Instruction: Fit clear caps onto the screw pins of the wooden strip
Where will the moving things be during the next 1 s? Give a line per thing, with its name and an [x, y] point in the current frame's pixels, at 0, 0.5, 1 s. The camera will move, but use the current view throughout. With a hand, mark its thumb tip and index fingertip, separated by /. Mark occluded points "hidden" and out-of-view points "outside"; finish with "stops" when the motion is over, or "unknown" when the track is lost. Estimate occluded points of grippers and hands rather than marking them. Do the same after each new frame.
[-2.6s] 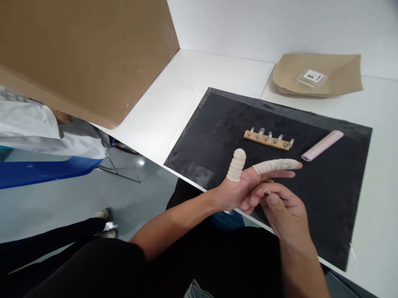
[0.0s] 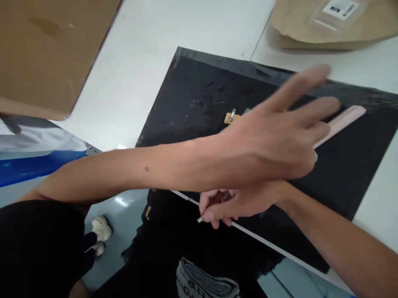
small white stick: [200, 219] [197, 212] [191, 199]
left hand: [300, 133]/[281, 156] [185, 135]/[186, 134] [188, 136]/[186, 136]
right hand: [202, 223]/[206, 222] [196, 214]/[202, 213] [192, 193]/[197, 192]

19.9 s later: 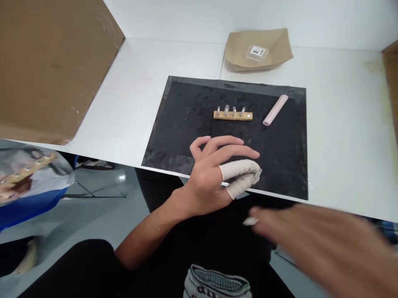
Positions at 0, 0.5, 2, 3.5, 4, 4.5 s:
left hand: [257, 171]/[256, 171] [244, 161]/[243, 161] [212, 158]/[218, 158] [254, 165]/[253, 163] [259, 169]/[258, 172] [256, 171]/[259, 174]

